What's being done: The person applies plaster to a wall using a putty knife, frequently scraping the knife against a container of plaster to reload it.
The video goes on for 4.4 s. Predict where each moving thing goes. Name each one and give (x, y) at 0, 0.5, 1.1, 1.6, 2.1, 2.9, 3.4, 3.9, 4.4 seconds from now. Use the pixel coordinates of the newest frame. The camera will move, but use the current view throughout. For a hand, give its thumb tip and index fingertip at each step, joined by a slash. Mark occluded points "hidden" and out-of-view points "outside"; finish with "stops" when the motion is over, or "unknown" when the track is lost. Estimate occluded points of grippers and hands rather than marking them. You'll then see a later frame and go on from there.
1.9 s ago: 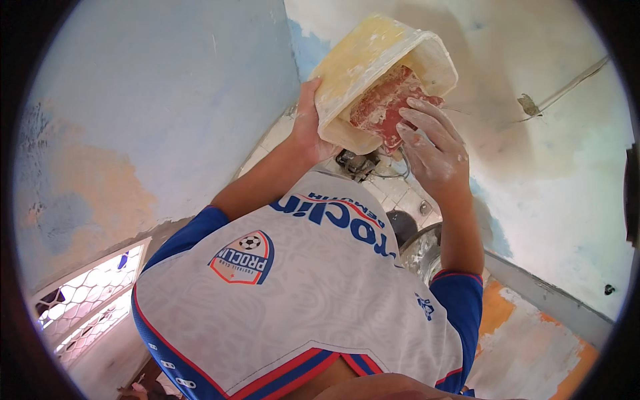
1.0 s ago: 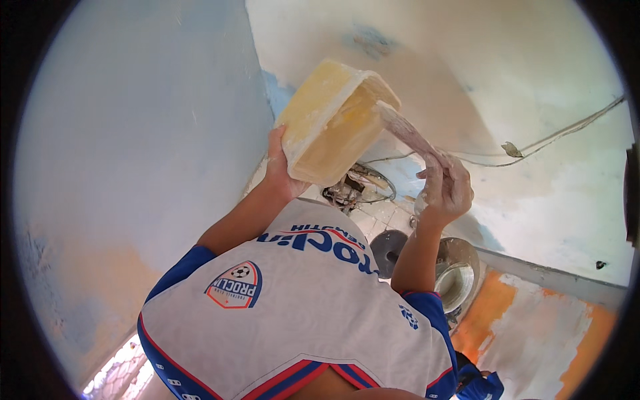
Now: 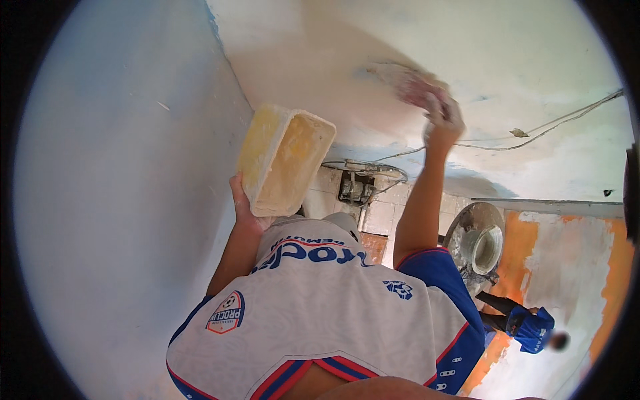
yellow plastic plaster tub: (285, 160) (283, 155) (275, 162) (271, 163) (265, 175) (283, 178) (337, 178) (411, 179) (410, 184)
red plastic putty knife: (416, 90) (399, 113) (432, 104) (369, 98) (434, 109) (437, 125) (450, 154) (441, 203) (430, 207)
left hand: (242, 170)/(270, 158) (234, 165)/(262, 151) (233, 174)/(261, 160) (228, 174)/(256, 162) (224, 188)/(251, 174) (242, 193)/(267, 178) (300, 200)/(323, 178) (376, 198)/(395, 179) (377, 204)/(396, 183)
right hand: (432, 95)/(436, 91) (415, 118)/(416, 116) (438, 120)/(439, 119) (378, 106)/(381, 112) (443, 124)/(442, 123) (445, 135)/(442, 130) (464, 171)/(469, 169) (453, 218)/(453, 216) (440, 216)/(442, 215)

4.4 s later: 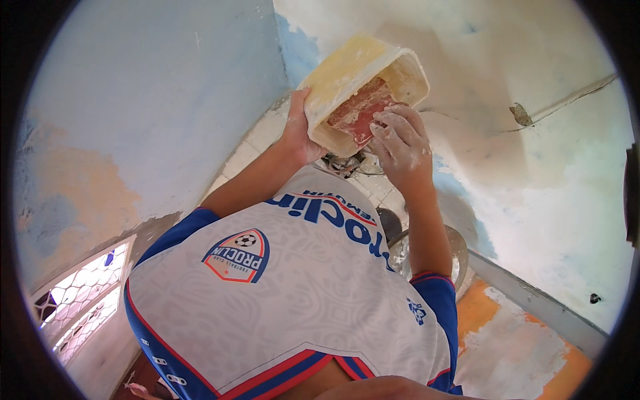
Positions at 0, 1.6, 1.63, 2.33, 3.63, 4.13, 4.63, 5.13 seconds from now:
yellow plastic plaster tub: (361, 92) (264, 44) (263, 44) (258, 39) (244, 33) (246, 37) (254, 49) (255, 82)
red plastic putty knife: (364, 111) (371, 2) (377, 3) (361, 9) (415, 3) (408, 22) (370, 21) (344, 7)
left hand: (309, 85)/(348, 88) (226, 36)/(256, 43) (225, 35)/(254, 42) (217, 34)/(246, 39) (215, 30)/(238, 26) (211, 38)/(237, 33) (224, 54)/(252, 43) (226, 97)/(253, 80)
right hand: (376, 136)/(376, 129) (378, 12)/(385, 14) (388, 14)/(394, 16) (374, 22)/(379, 27) (411, 10)/(413, 14) (401, 20)/(404, 23) (382, 24)/(385, 27) (354, 10)/(360, 18)

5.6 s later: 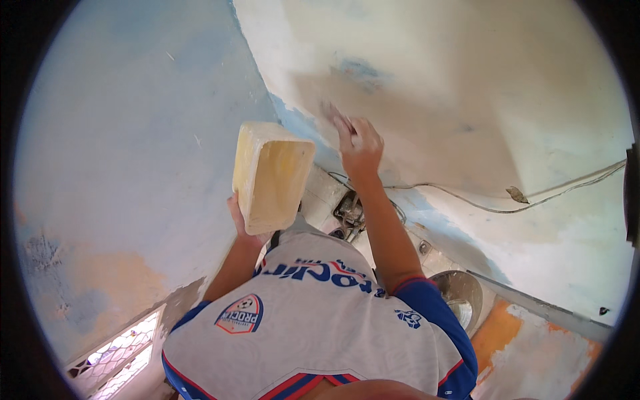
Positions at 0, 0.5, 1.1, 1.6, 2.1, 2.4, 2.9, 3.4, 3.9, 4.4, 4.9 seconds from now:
yellow plastic plaster tub: (272, 176) (268, 125) (249, 127) (244, 125) (243, 129) (247, 129) (273, 148) (359, 174) (384, 191) (372, 182) (334, 146)
red plastic putty knife: (337, 118) (346, 102) (413, 128) (381, 136) (341, 117) (428, 138) (436, 163) (429, 211) (406, 213) (377, 196) (333, 166)
left hand: (237, 189)/(263, 174) (232, 130)/(256, 122) (215, 129)/(239, 123) (211, 122)/(239, 120) (218, 129)/(239, 127) (220, 128)/(242, 126) (241, 147)/(265, 143) (306, 165)/(343, 165) (339, 188)/(371, 187) (324, 183)/(356, 181) (281, 149)/(321, 147)
right hand: (346, 122)/(350, 122) (356, 113)/(361, 113) (407, 132)/(410, 133) (383, 144)/(386, 146) (356, 128)/(365, 130) (416, 144)/(425, 148) (430, 171)/(434, 175) (442, 245)/(446, 246) (406, 241)/(407, 238) (382, 215)/(379, 209) (345, 190)/(340, 184)

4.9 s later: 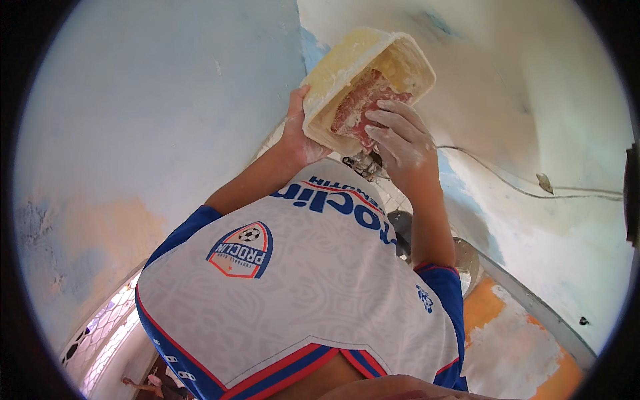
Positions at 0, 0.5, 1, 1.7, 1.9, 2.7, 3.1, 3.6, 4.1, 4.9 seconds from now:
yellow plastic plaster tub: (366, 88) (370, 98) (356, 96) (342, 84) (342, 81) (356, 93) (359, 91) (357, 82) (360, 88) (333, 93)
red plastic putty knife: (367, 110) (411, 107) (421, 111) (408, 95) (397, 91) (438, 103) (401, 131) (437, 96) (397, 118) (436, 97)
left hand: (306, 84)/(351, 86) (319, 84)/(353, 94) (309, 87)/(343, 93) (298, 80)/(329, 83) (299, 76)/(328, 80) (314, 87)/(336, 91) (319, 91)/(342, 91) (309, 83)/(338, 85) (305, 87)/(344, 87) (290, 97)/(326, 91)
right hand: (377, 138)/(373, 131) (416, 134)/(417, 126) (423, 142)/(424, 135) (412, 132)/(408, 121) (402, 130)/(398, 117) (447, 115)/(453, 102) (414, 147)/(411, 127) (454, 112)/(470, 100) (419, 122)/(428, 106) (462, 122)/(472, 115)

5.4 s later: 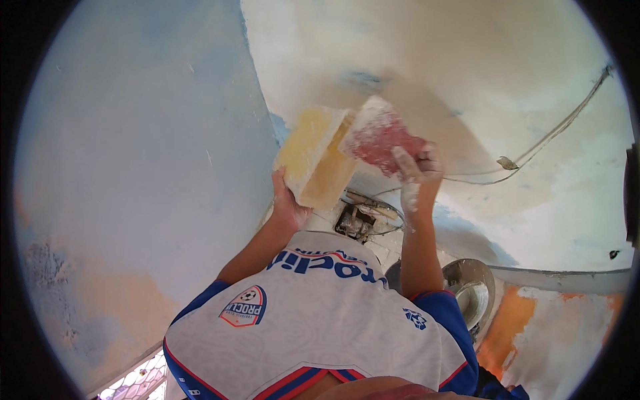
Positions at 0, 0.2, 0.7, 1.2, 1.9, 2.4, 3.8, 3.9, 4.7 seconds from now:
yellow plastic plaster tub: (318, 157) (331, 145) (345, 148) (331, 172) (301, 183) (303, 189) (301, 187) (303, 185) (294, 179)
red plastic putty knife: (381, 137) (376, 147) (404, 178) (417, 134) (432, 144) (400, 138) (419, 154) (408, 138) (445, 150)
left hand: (282, 163)/(310, 155) (290, 151)/(317, 146) (305, 152)/(329, 150) (296, 175)/(319, 172) (273, 195)/(292, 185) (282, 195)/(299, 188) (277, 192)/(298, 185) (277, 191)/(298, 184) (269, 185)/(289, 177)
right hand: (393, 151)/(400, 146) (385, 165)/(391, 160) (411, 199)/(412, 193) (426, 142)/(428, 136) (436, 155)/(439, 154) (413, 151)/(414, 148) (432, 158)/(432, 155) (425, 150)/(426, 147) (446, 157)/(446, 154)

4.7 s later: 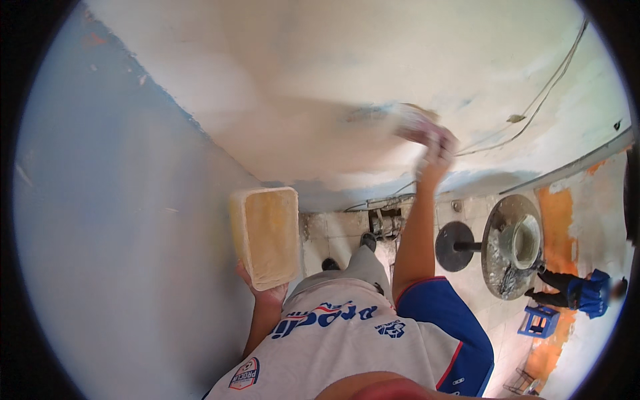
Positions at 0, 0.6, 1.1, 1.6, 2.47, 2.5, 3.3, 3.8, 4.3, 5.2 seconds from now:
yellow plastic plaster tub: (265, 237) (263, 232) (275, 231) (287, 236) (361, 280) (361, 282) (363, 289) (338, 278) (314, 267) (289, 272)
red plastic putty knife: (416, 125) (401, 116) (392, 137) (423, 113) (420, 94) (428, 90) (502, 50) (560, 32) (563, 56) (498, 65)
left hand: (242, 256)/(259, 237) (236, 253)/(257, 233) (245, 251)/(265, 232) (264, 255)/(280, 239) (347, 305)/(360, 286) (347, 308)/(360, 287) (349, 317)/(360, 292) (315, 299)/(331, 280) (286, 279)/(307, 266) (264, 283)/(284, 272)
right hand: (420, 134)/(419, 130) (411, 123)/(409, 122) (406, 134)/(405, 129) (443, 123)/(441, 115) (430, 100)/(434, 88) (444, 100)/(446, 89) (521, 50)/(525, 37) (571, 39)/(568, 26) (567, 70)/(568, 62) (523, 63)/(520, 53)

